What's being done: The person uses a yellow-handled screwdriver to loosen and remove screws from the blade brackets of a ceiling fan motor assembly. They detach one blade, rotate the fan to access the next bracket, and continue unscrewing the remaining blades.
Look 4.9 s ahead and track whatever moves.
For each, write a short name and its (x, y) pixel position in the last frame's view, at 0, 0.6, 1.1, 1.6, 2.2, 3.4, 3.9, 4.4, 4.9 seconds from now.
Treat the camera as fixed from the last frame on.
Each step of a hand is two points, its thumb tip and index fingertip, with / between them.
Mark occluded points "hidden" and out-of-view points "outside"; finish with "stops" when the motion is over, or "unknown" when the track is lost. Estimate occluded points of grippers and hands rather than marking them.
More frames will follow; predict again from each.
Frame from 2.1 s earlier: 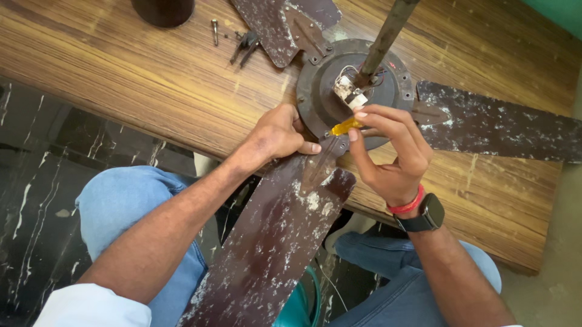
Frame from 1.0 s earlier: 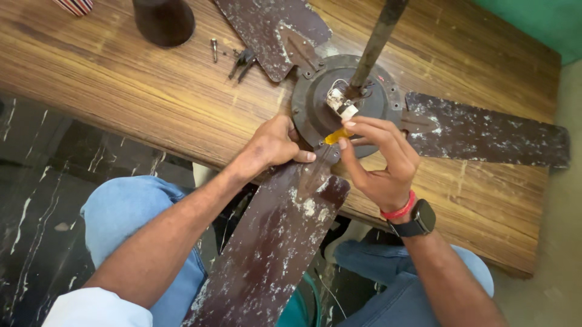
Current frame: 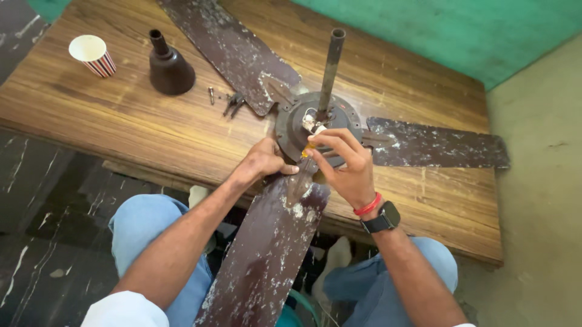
yellow-handled screwdriver: (308, 150) (311, 143) (313, 137) (312, 132) stops
worn brown fan blade: (262, 262) (267, 255) (275, 251) (281, 244) (279, 242) (278, 242) (278, 241) (278, 235) (276, 236)
left hand: (295, 171)/(291, 155) (296, 172)/(286, 159) (299, 174)/(284, 160) (300, 171)/(294, 167) (301, 168)/(296, 164) (301, 168)/(297, 164) (303, 168)/(298, 164) (302, 165)/(293, 151) (300, 164)/(301, 145)
right hand: (309, 151)/(311, 137) (315, 145)/(316, 132) (319, 140)/(318, 126) (316, 134)/(319, 116) stops

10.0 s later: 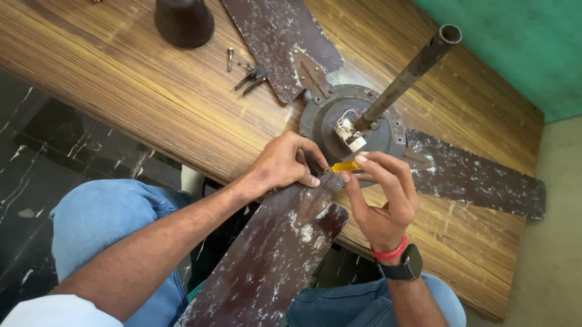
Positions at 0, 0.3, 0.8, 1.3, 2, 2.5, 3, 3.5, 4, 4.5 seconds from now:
yellow-handled screwdriver: (346, 166) (346, 166) (346, 166) (347, 166) (348, 165) (349, 166) (351, 168) (366, 170) (357, 166) (356, 165)
right hand: (347, 171)/(361, 155) (351, 170)/(364, 154) (352, 170)/(361, 155) (354, 169)/(367, 155) (349, 169)/(365, 156) (360, 167)/(365, 153) (365, 169)/(363, 154) (377, 172)/(384, 151) (361, 163)/(377, 148) (358, 163)/(376, 148)

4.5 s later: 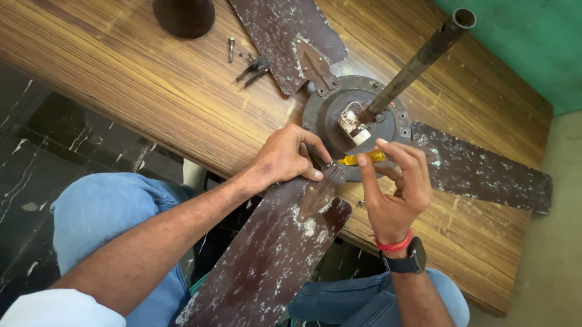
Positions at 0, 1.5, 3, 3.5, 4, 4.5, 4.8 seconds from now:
yellow-handled screwdriver: (359, 159) (358, 158) (366, 174) (412, 193) (396, 198) stops
small metal screw: (332, 163) (333, 162) (339, 169) (388, 198) (376, 203) stops
left hand: (317, 178)/(326, 160) (318, 178)/(325, 160) (319, 178)/(305, 163) stops
right hand: (362, 156)/(381, 141) (364, 158)/(379, 143) (345, 174)/(344, 167) (391, 199)/(393, 191) (384, 206)/(381, 198) (380, 202)/(380, 192) (379, 202)/(381, 192)

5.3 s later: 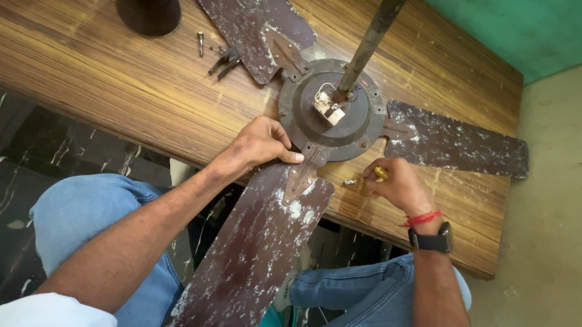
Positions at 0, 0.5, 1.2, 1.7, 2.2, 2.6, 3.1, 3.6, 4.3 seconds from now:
yellow-handled screwdriver: (381, 173) (376, 176) (373, 175) (372, 174) (388, 174) (398, 160) (379, 160) stops
worn brown fan blade: (252, 253) (251, 252) (252, 252) (252, 252) (249, 254) (238, 254) (113, 232) (114, 93) (101, 74)
small metal screw: (364, 180) (359, 182) (358, 181) (356, 182) (351, 185) stops
left hand: (296, 161)/(287, 150) (296, 161)/(287, 149) (296, 161)/(287, 150) (296, 161)/(286, 150) (290, 165)/(286, 159) (294, 162)/(292, 162) (279, 175)/(275, 169) (251, 157)/(256, 149) (240, 112)/(245, 112)
right hand: (369, 185)/(366, 178) (367, 189)/(365, 179) (364, 187)/(362, 174) (358, 187)/(362, 175) (374, 184)/(371, 173) (384, 150)/(392, 120) (366, 154)/(362, 122) stops

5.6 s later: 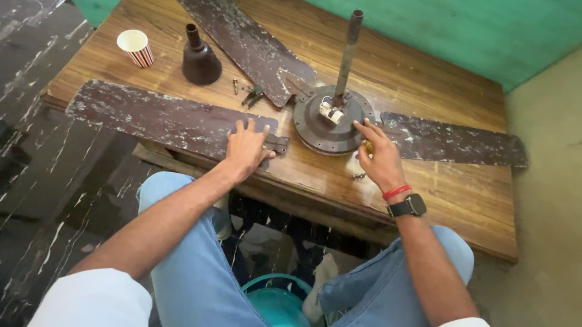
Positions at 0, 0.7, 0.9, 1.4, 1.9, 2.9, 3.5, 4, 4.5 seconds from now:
yellow-handled screwdriver: (368, 147) (372, 152) (372, 152) (371, 156) (367, 160) (384, 92) (341, 79) (333, 77) (330, 78)
left hand: (274, 158)/(268, 128) (271, 156)/(276, 137) (268, 157)/(274, 137) (274, 155)/(272, 137) (291, 140)/(280, 123) (284, 133)/(292, 106) (284, 128)/(296, 95) stops
right hand: (362, 143)/(354, 119) (366, 147)/(358, 125) (365, 145)/(357, 124) (354, 151)/(353, 124) (351, 151)/(353, 126) (394, 81)/(385, 60) (340, 79)/(349, 65) (334, 77)/(343, 62) (333, 78)/(338, 62)

